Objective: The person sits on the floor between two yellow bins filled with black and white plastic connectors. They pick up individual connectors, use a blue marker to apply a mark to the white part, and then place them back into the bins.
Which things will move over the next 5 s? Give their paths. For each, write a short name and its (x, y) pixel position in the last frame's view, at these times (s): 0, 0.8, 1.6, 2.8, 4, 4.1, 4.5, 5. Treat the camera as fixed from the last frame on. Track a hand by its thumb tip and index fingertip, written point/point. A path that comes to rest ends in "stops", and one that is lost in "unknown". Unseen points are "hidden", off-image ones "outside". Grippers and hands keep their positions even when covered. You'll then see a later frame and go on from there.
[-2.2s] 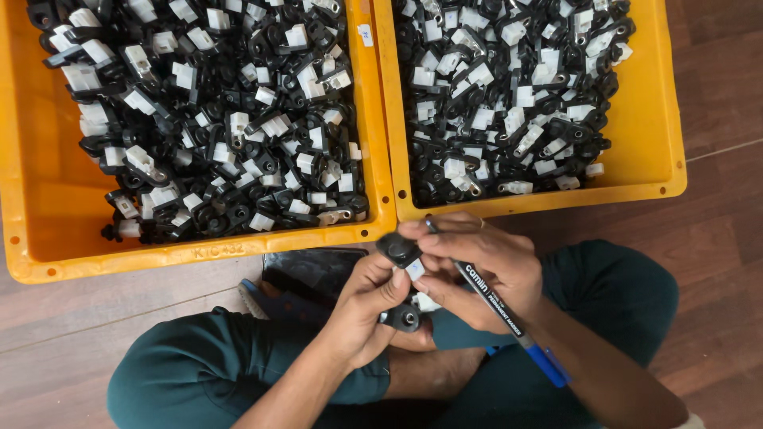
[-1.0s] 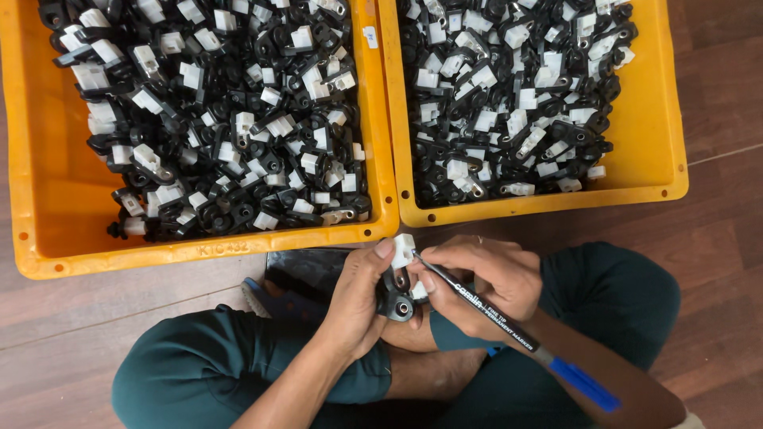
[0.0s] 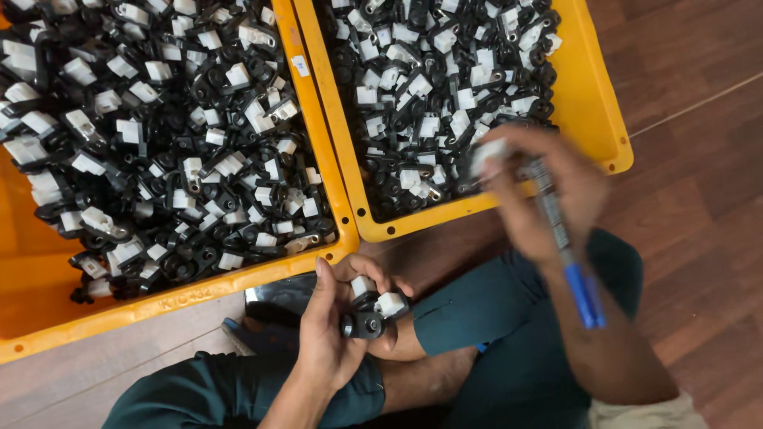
blue-capped marker: (560, 232) (471, 303) (462, 325) (461, 335) (470, 309) (467, 313) (460, 333) (486, 313)
black and white connector: (391, 305) (364, 298) (347, 279) (330, 267) (362, 306) (365, 302) (343, 280) (345, 288)
black and white connector: (362, 290) (343, 281) hidden hidden hidden hidden hidden hidden
black and white connector: (362, 325) (343, 312) (370, 322) (360, 312) (367, 342) (369, 348) (360, 327) (361, 338)
left hand: (313, 258)/(377, 282) (313, 257)/(357, 250) (376, 282)/(379, 276) (350, 276)/(363, 272) (342, 284)/(390, 294) (361, 283)/(396, 307) (336, 259)/(374, 285) (342, 270)/(367, 311)
right hand: (485, 152)/(488, 130) (393, 308)/(373, 269) (388, 284)/(367, 285) (369, 287)/(373, 269) (380, 296)/(361, 262) (381, 280)/(364, 253) (377, 286)/(382, 265) (411, 249)/(410, 224)

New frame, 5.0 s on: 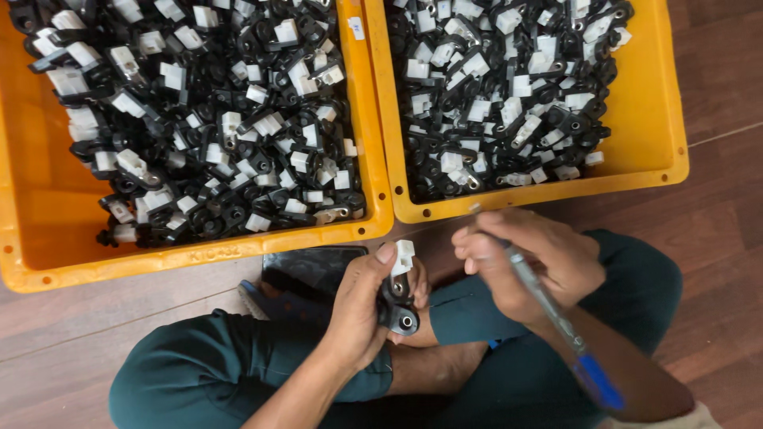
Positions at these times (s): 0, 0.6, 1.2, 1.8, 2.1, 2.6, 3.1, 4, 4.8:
blue-capped marker: (548, 307) (606, 211) (499, 315) (503, 293) (519, 309) (500, 324) (504, 319) (523, 293) (508, 306)
black and white connector: (402, 266) (586, 103) stops
black and white connector: hidden (392, 268) (391, 269) (411, 238) (385, 238) (383, 241) (381, 240) (421, 280) (398, 234)
black and white connector: (399, 319) (391, 302) (393, 310) (408, 294) (397, 283) (394, 287) (393, 286) (401, 322) (396, 282)
left hand: (386, 248)/(406, 294) (366, 230)/(410, 242) (346, 234)/(400, 213) (425, 265)/(427, 260) (404, 257)/(414, 250) (397, 254)/(413, 246) (399, 254)/(413, 248) (397, 256)/(437, 285) (379, 213)/(414, 250)
right hand: (469, 234)/(473, 208) (575, 135)/(613, 106) (425, 306)/(406, 289) (422, 258)/(438, 233) (458, 247)/(449, 225) (414, 268)/(428, 246) (412, 273)/(420, 253) (434, 260)/(417, 234) (424, 248)/(426, 229)

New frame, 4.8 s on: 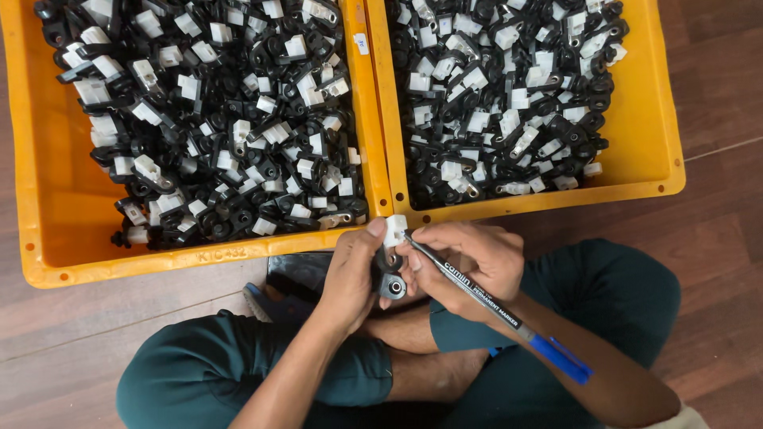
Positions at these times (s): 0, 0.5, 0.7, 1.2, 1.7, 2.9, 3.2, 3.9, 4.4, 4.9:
blue-capped marker: (496, 307) (542, 285) (511, 294) (491, 275) (491, 275) (507, 311) (513, 310) (508, 299) (513, 315) (510, 300)
black and white connector: (393, 240) (398, 243) (424, 243) (550, 147) stops
black and white connector: (391, 286) (393, 292) (408, 292) (382, 238) (429, 212) (402, 218) (401, 220) (412, 260) (409, 249) (419, 254)
left hand: (375, 219)/(410, 255) (378, 223)/(404, 273) (408, 222)/(436, 265) (335, 178)/(390, 196) (406, 221)/(431, 233) (410, 233)/(421, 224) (413, 233)/(422, 227) (405, 223)/(419, 289) (396, 216)/(412, 263) (409, 225)/(416, 282)
right hand: (417, 252)/(418, 233) (486, 221)/(485, 182) (427, 247)/(432, 211) (418, 236)/(435, 197) (417, 228)/(429, 198) (425, 248)/(435, 226) (426, 253)/(433, 231) (434, 228)/(426, 196) (426, 254)/(440, 230) (428, 264)/(433, 208)

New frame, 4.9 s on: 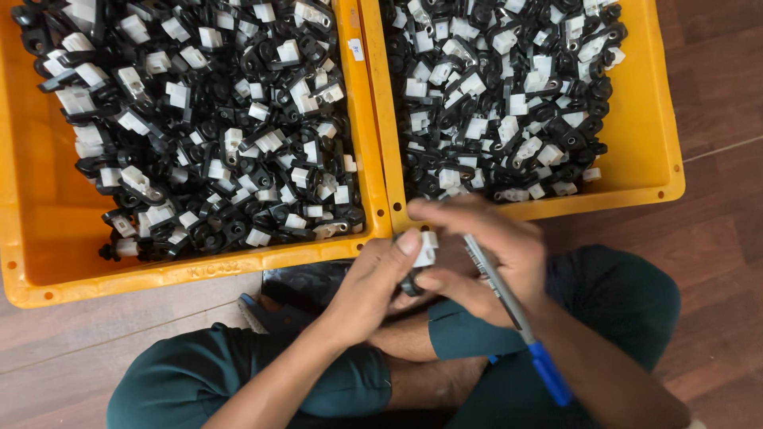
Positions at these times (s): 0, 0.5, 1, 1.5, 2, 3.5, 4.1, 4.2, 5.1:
blue-capped marker: (513, 310) (654, 213) (589, 220) (532, 239) (541, 249) (536, 263) (532, 293) (524, 289) (495, 283)
black and white connector: (418, 260) (601, 112) stops
bunch of black and white connectors: hidden (229, 119) (243, 120) (256, 114) (213, 73) (247, 134) (406, 297) (399, 290) (402, 280)
black and white connector: hidden hidden hidden hidden hidden hidden (417, 247) (411, 237) (404, 229)
left hand: (409, 233)/(417, 291) (294, 155)/(267, 91) (283, 162)/(281, 114) (275, 146)/(286, 108) (236, 92)/(204, 50) (171, 110)/(199, 55) (405, 266)/(414, 215) (396, 251)/(409, 218) (415, 249)/(428, 240)
right hand: (428, 273)/(434, 216) (628, 127)/(691, 90) (554, 137)/(583, 107) (489, 177)/(507, 146) (496, 185)/(512, 155) (491, 204)/(502, 175) (446, 251)/(441, 218) (439, 246)/(438, 219) (418, 244)/(423, 211)

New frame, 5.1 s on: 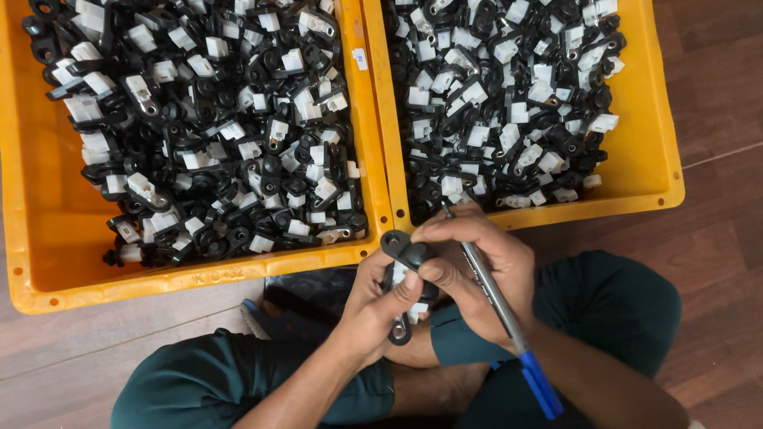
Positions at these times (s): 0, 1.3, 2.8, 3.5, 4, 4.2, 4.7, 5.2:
blue-capped marker: (501, 310) (511, 341) (529, 333) (514, 334) (529, 300) (616, 230) (506, 325) (509, 319)
bunch of black and white connectors: (407, 303) (396, 302) (394, 310) (396, 309) (393, 298) (383, 288) (383, 295) (401, 304)
black and white connector: (408, 251) (390, 248) (408, 261) (413, 262) (440, 230) (575, 140) hidden hidden
black and white connector: hidden hidden hidden hidden hidden hidden (408, 282) (407, 251)
left hand: (419, 271)/(431, 260) (401, 270)/(419, 257) (391, 238)/(426, 275) (399, 243)/(427, 271) (370, 234)/(425, 264) (352, 222)/(415, 244) (379, 239)/(404, 236) (416, 273)/(432, 255)
right hand: (423, 269)/(428, 235) (416, 276)/(428, 256) (449, 254)/(436, 236) (421, 272)/(431, 255) (451, 230)/(451, 206) (556, 161)/(576, 133) (419, 291)/(422, 263) (431, 267)/(430, 254)

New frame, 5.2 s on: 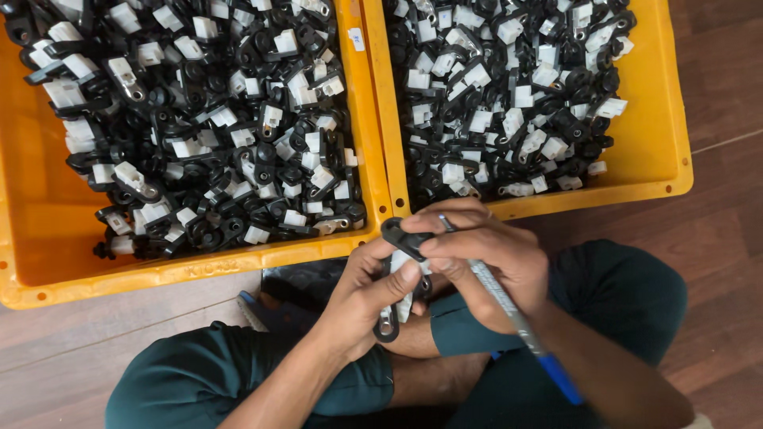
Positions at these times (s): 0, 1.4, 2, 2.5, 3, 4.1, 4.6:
blue-capped marker: (513, 312) (527, 339) (531, 300) (521, 331) (524, 324) (503, 299) (494, 304)
bunch of black and white connectors: (399, 296) (393, 298) (395, 302) (386, 305) stops
black and white connector: (405, 241) (391, 240) (433, 249) (404, 254) (409, 255) hidden hidden
black and white connector: hidden hidden hidden hidden hidden (402, 269) (409, 240)
left hand: (415, 263)/(431, 244) (404, 264)/(420, 252) (373, 245)/(424, 253) (388, 231)/(420, 253) (393, 233)/(423, 257) (350, 236)/(407, 216) (412, 253)/(428, 243)
right hand: (431, 258)/(430, 244) (416, 276)/(426, 254) (440, 278)/(451, 220) (441, 263)/(444, 236) (428, 265)/(435, 245) (410, 281)/(400, 255) (416, 277)/(424, 247)

